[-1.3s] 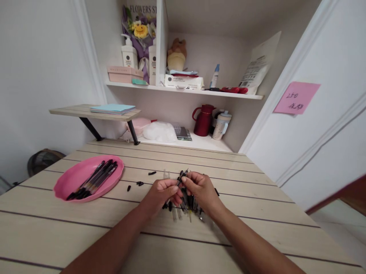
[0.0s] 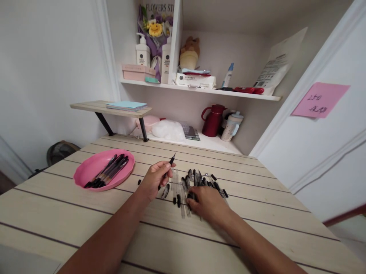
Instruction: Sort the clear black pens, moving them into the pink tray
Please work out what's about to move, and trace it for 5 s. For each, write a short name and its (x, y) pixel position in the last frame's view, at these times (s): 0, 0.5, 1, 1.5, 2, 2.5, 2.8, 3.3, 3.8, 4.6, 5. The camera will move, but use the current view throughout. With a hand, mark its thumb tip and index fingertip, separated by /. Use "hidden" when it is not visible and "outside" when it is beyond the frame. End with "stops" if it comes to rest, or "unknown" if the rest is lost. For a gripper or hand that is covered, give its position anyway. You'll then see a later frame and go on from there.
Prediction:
clear black pen: (167, 170) (152, 161) (161, 168) (174, 174) (175, 167) (193, 162) (200, 161) (203, 164) (200, 165) stops
left hand: (170, 165)/(174, 167) (153, 156)/(158, 155) (164, 162)/(168, 163) (177, 172)/(179, 173) (178, 165)/(181, 166) (197, 160)/(198, 159) (206, 160)/(206, 158) (207, 162)/(206, 166) (206, 164)/(204, 162) (206, 166)/(200, 163) (205, 165)/(199, 162)
right hand: (191, 199)/(193, 200) (193, 176)/(192, 178) (194, 182)/(192, 182) (187, 159)/(186, 158) (187, 154)/(186, 152) (203, 151)/(201, 152) (210, 150)/(209, 153) (211, 152)/(205, 153) (207, 154)/(207, 156) (204, 156)/(206, 158) (205, 155)/(202, 155)

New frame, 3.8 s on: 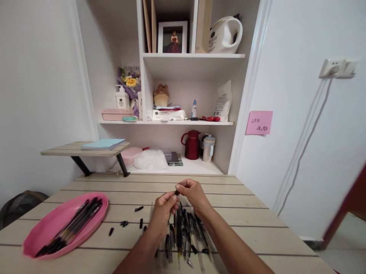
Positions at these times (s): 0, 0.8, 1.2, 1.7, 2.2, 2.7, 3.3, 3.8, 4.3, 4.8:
clear black pen: (173, 199) (172, 201) (172, 200) (167, 197) (167, 200) (167, 201) (159, 196) (161, 197) (162, 198) (176, 207)
clear pen cap with black clip: hidden hidden hidden hidden hidden hidden hidden hidden (189, 211) (191, 185)
left hand: (179, 197)/(179, 195) (179, 199)/(174, 196) (178, 199)/(174, 196) (171, 193)/(172, 189) (170, 200)/(167, 193) (169, 198)/(171, 191) (161, 197)/(159, 188) (163, 197)/(162, 190) (164, 198)/(164, 191) (179, 207)/(180, 203)
right hand: (176, 186)/(178, 188) (175, 189)/(178, 190) (174, 188)/(173, 188) (192, 195)/(193, 200) (209, 216)/(210, 222) (207, 216)/(208, 221) (187, 211)/(188, 213) (189, 212)/(193, 212) (188, 222)/(194, 221) (194, 179)/(195, 182)

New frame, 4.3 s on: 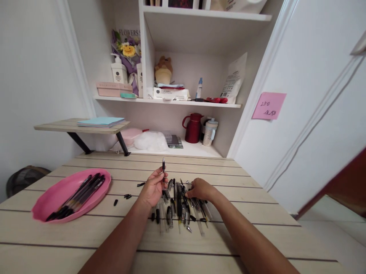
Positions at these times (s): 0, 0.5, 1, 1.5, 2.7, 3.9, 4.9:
clear black pen: (164, 175) (178, 183) (177, 184) (179, 183) (82, 178) hidden hidden
clear pen cap with black clip: (188, 187) (193, 164) (185, 171) (186, 171) (90, 170) hidden hidden
left hand: (166, 176)/(165, 169) (180, 184)/(181, 180) (181, 185)/(182, 181) (182, 183)/(184, 185) (85, 181)/(87, 178) (152, 195)/(154, 187) (159, 188)/(158, 184)
right hand: (187, 197)/(193, 196) (197, 158)/(197, 161) (185, 169)/(184, 170) (184, 168)/(185, 171) (199, 181)/(199, 184) (199, 183)/(200, 186) (207, 202)/(207, 204)

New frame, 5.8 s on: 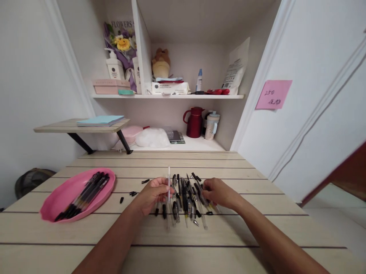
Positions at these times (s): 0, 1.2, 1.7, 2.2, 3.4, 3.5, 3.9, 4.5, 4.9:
clear black pen: (169, 187) (162, 178) (172, 183) (181, 187) (180, 189) (180, 189) (180, 190) (181, 190) (179, 194)
black ink refill: (205, 195) (192, 191) (190, 187) (200, 168) (195, 173) (195, 174) (192, 175) (192, 176) (199, 162)
left hand: (170, 188)/(169, 185) (173, 183)/(171, 185) (181, 188)/(183, 194) (182, 189)/(186, 197) (182, 190)/(186, 198) (183, 190)/(186, 198) (183, 189)/(188, 197) (180, 186)/(186, 198) (181, 188)/(183, 204)
right hand: (206, 194)/(207, 198) (195, 197)/(195, 199) (186, 193)/(185, 192) (194, 174)/(192, 170) (188, 179)/(186, 177) (188, 180)/(186, 179) (186, 182)/(183, 182) (192, 177)/(189, 184) (199, 165)/(196, 167)

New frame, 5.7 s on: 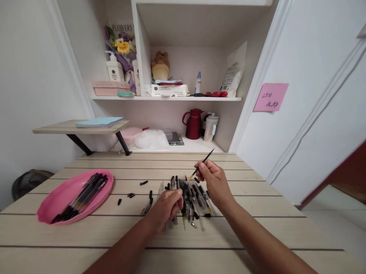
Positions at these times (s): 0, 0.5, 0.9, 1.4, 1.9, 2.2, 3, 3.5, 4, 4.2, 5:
clear black pen: (178, 195) (178, 194) (180, 192) (178, 189) (176, 189) (173, 188) (163, 182) (163, 183) (163, 182) (164, 183) (172, 188)
black ink refill: (202, 164) (203, 164) (200, 167) (184, 178) hidden hidden hidden hidden hidden hidden hidden
left hand: (181, 190)/(181, 207) (180, 189)/(181, 205) (181, 190)/(182, 204) (178, 188)/(185, 198) (177, 188)/(184, 193) (174, 186)/(179, 186) (163, 179)/(165, 173) (164, 181)/(164, 175) (164, 180)/(166, 176) (166, 182)/(171, 179) (175, 189)/(179, 189)
right hand: (202, 163)/(196, 168) (202, 164)/(196, 169) (197, 168)/(192, 174) (188, 171)/(186, 173) (182, 170)/(183, 174) (190, 166)/(186, 169) (194, 182)/(192, 185) (191, 192)/(187, 190) (190, 190)/(187, 191) (190, 181)/(186, 180) (181, 168)/(179, 166)

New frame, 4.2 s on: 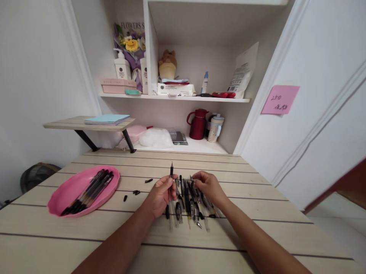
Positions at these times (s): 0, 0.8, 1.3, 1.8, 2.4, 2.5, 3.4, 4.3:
clear black pen: (170, 181) (179, 187) (174, 183) (178, 186) stops
left hand: (173, 180)/(177, 178) (181, 188)/(185, 188) (176, 182)/(181, 181) (181, 188)/(185, 189) stops
right hand: (196, 181)/(192, 180) (189, 167)/(186, 165) (188, 171)/(188, 169) (190, 167)/(189, 165) (185, 172)/(185, 166) (185, 172)/(185, 167) (185, 171)/(183, 170) (184, 172)/(183, 175)

